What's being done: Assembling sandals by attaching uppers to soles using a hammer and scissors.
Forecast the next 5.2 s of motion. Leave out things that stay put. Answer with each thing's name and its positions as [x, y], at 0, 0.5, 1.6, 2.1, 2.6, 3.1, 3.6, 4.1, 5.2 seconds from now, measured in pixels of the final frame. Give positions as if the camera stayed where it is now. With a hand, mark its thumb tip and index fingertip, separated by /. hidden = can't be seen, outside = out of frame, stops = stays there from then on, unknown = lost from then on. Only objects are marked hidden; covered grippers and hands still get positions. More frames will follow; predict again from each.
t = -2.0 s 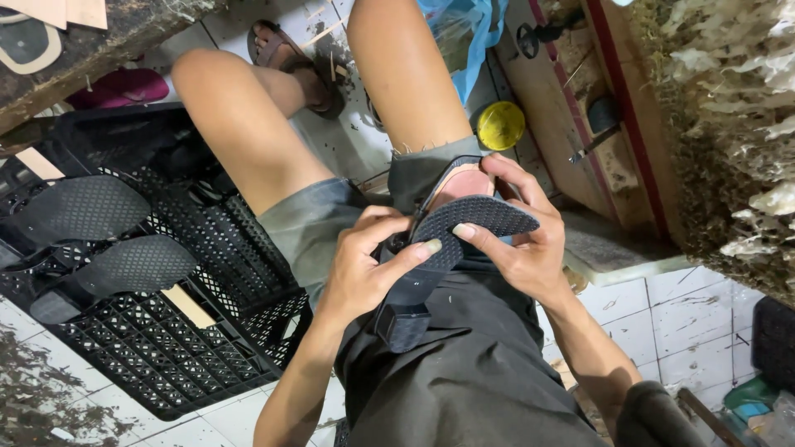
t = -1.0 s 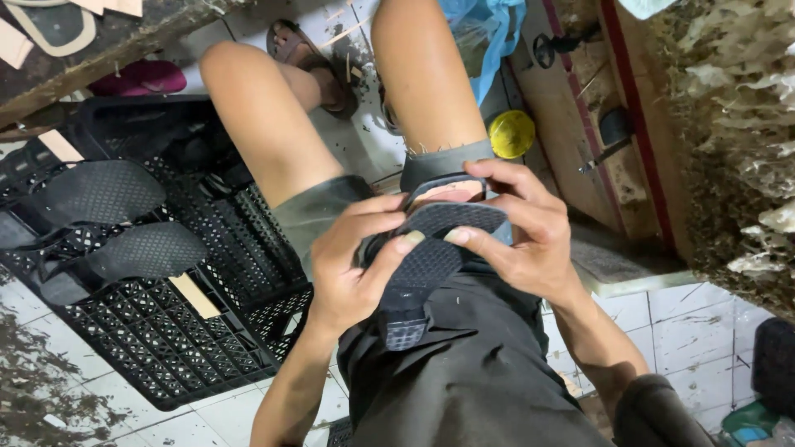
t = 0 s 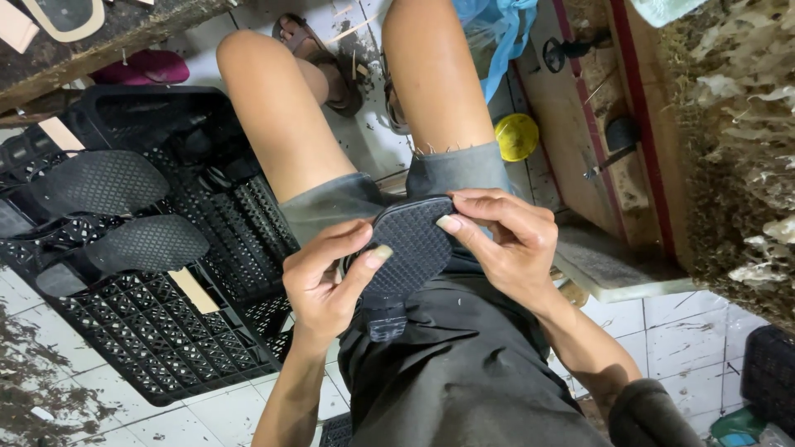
black heeled sandal: [404, 257] [428, 240] [376, 221] [375, 214] [353, 202] [378, 187] [384, 181] [392, 180] [405, 183]
left hand: [381, 251]/[370, 230] [390, 220]/[383, 199] [344, 158]/[329, 196] [360, 154]/[338, 198] [266, 184]/[284, 182] [379, 208]/[373, 173] [384, 204]/[379, 186] [395, 205]/[387, 185] [406, 199]/[399, 186]
right hand: [444, 219]/[454, 202] [442, 196]/[451, 175] [395, 224]/[409, 198] [392, 212]/[410, 201] [390, 243]/[397, 192] [385, 194]/[387, 191] [390, 187]/[402, 196] [401, 190]/[415, 198] [413, 188]/[424, 190]

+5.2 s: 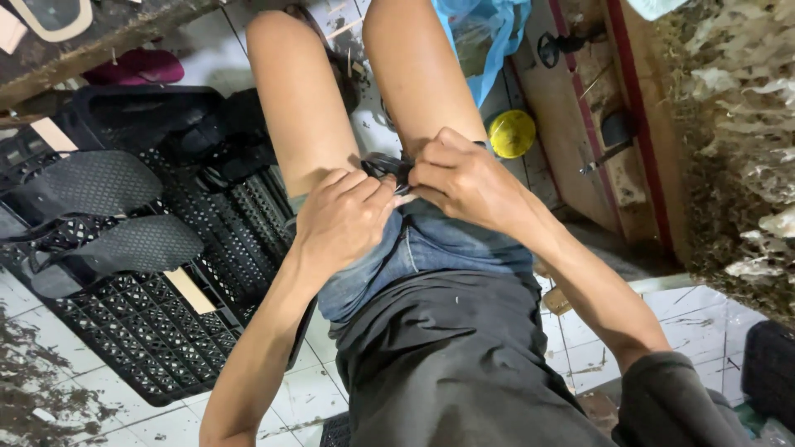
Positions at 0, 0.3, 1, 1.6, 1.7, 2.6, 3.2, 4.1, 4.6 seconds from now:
black heeled sandal: [396, 181] [397, 182] [405, 175] [407, 173] [408, 173] [406, 176] [403, 176] [460, 127] [464, 124]
left hand: [398, 197]/[391, 185] [403, 199]/[395, 181] [414, 198]/[405, 197] [406, 199]/[408, 200] [404, 200]/[407, 202] [406, 203]/[409, 203] [403, 202]/[409, 205] [473, 255]/[402, 206] [458, 240]/[415, 211]
right hand: [405, 186]/[416, 189] [410, 182]/[421, 190] [437, 207]/[435, 147] [457, 199]/[453, 147] [456, 201]/[449, 150] [446, 202]/[439, 168] [437, 201]/[430, 171] [477, 199]/[447, 171] [478, 209]/[460, 178]

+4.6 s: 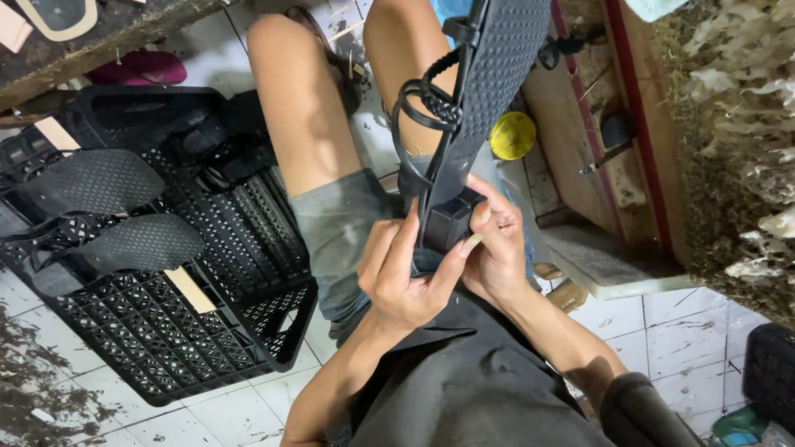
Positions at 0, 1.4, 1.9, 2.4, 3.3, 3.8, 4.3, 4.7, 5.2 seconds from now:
black heeled sandal: [470, 122] [418, 149] [412, 175] [430, 193] [386, 218] [367, 189] [354, 179] [350, 175] [350, 173]
left hand: [463, 236]/[421, 207] [410, 222]/[387, 218] [401, 228]/[391, 246] [421, 231]/[398, 254] [359, 240]/[340, 129] [361, 160]/[337, 94] [350, 153]/[329, 85] [347, 151]/[327, 85] [348, 147]/[331, 84]
right hand: [483, 207]/[465, 176] [443, 217]/[449, 230] [428, 234]/[456, 198] [436, 218]/[455, 223] [412, 192]/[430, 214] unknown

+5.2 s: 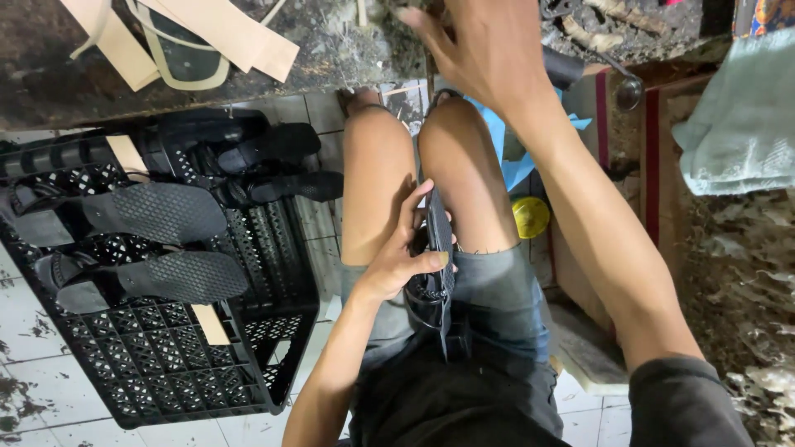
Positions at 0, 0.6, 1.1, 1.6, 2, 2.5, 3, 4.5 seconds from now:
black heeled sandal: [436, 273] [442, 285] [449, 295] [456, 294] [460, 292] [457, 298] [458, 322] [478, 443]
cobbler's hammer: [553, 65] [563, 152] [543, 292] [562, 310] [558, 291] [555, 297] [578, 329] [605, 399]
left hand: [445, 255]/[429, 184] [443, 255]/[431, 190] [453, 283]/[440, 204] [459, 312]/[443, 204] [467, 298]/[452, 205] [465, 289]/[449, 212] [473, 319]/[449, 235] outside/[499, 423]
right hand: [407, 14]/[443, 19] [501, 166]/[532, 97] [497, 304]/[504, 284] [520, 318]/[526, 297] [516, 307]/[516, 283] [516, 312]/[517, 284] [529, 343]/[533, 317] outside/[558, 439]

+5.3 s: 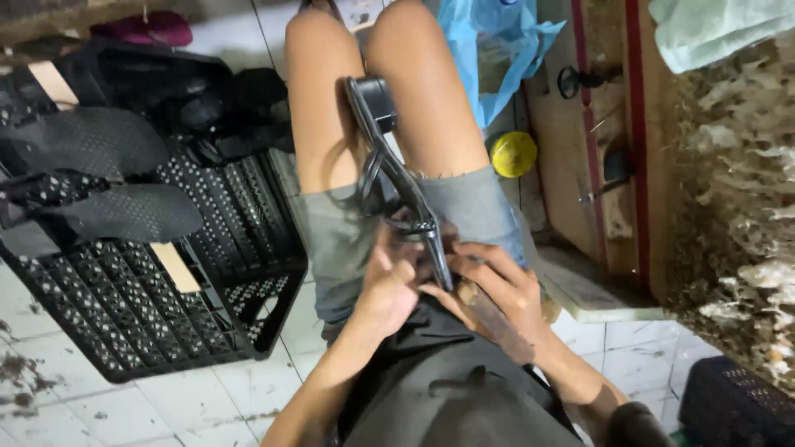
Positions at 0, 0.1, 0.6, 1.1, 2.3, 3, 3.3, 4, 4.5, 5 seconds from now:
black heeled sandal: [400, 184] [397, 185] [392, 190] [393, 181] [394, 180] [393, 184] [395, 187] [403, 194] [417, 228] [412, 227]
cobbler's hammer: [484, 310] [487, 313] [535, 294] [512, 251] [506, 250] [515, 235] [496, 219] [492, 262] [512, 273] [488, 208]
left hand: [428, 265]/[410, 213] [442, 280]/[416, 227] [427, 277]/[408, 231] [425, 272]/[410, 215] [423, 246]/[416, 224] [416, 233]/[425, 224] [416, 230]/[425, 230] [391, 228]/[409, 216] [414, 235]/[387, 139] [406, 229]/[388, 132]
right hand: [428, 276]/[458, 281] [441, 299]/[456, 274] [488, 297]/[493, 274] [463, 265]/[464, 245] [458, 263]/[462, 241] [469, 245]/[473, 223] [452, 227]/[453, 211] [443, 261]/[456, 246] [470, 297]/[463, 262] [441, 225]/[443, 202]

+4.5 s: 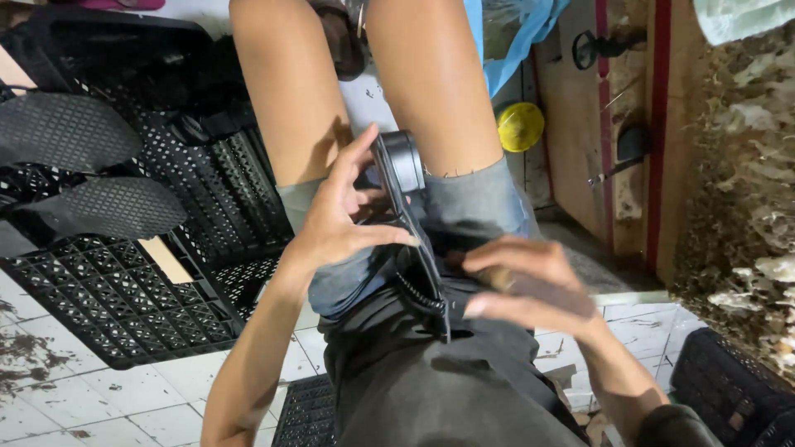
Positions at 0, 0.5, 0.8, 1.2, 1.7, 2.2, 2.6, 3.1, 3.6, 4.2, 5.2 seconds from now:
black heeled sandal: [412, 231] [408, 227] [404, 222] [403, 230] [401, 230] [403, 230] [387, 221] [406, 210] [403, 221] [395, 246] [369, 275]
cobbler's hammer: [515, 283] [490, 214] [494, 208] [476, 207] [472, 190] [475, 186] [489, 203] [498, 189] [475, 128] [530, 200] [592, 366]
left hand: [410, 239]/[378, 132] [401, 229]/[380, 121] [394, 236]/[379, 119] [390, 212]/[378, 126] [386, 209]/[378, 127] [391, 209]/[380, 125] [378, 201]/[376, 122] [376, 119]/[386, 105] [374, 123]/[391, 115] [367, 193]/[401, 153] [380, 323]/[381, 229]
right hand: [470, 309]/[463, 268] [439, 230]/[441, 206] [443, 227]/[443, 202] [424, 217]/[424, 200] [422, 211]/[422, 194] [426, 212]/[424, 192] [440, 215]/[435, 190] [449, 183]/[446, 162] [421, 132]/[417, 117] [439, 223]/[439, 181] [526, 404]/[490, 323]

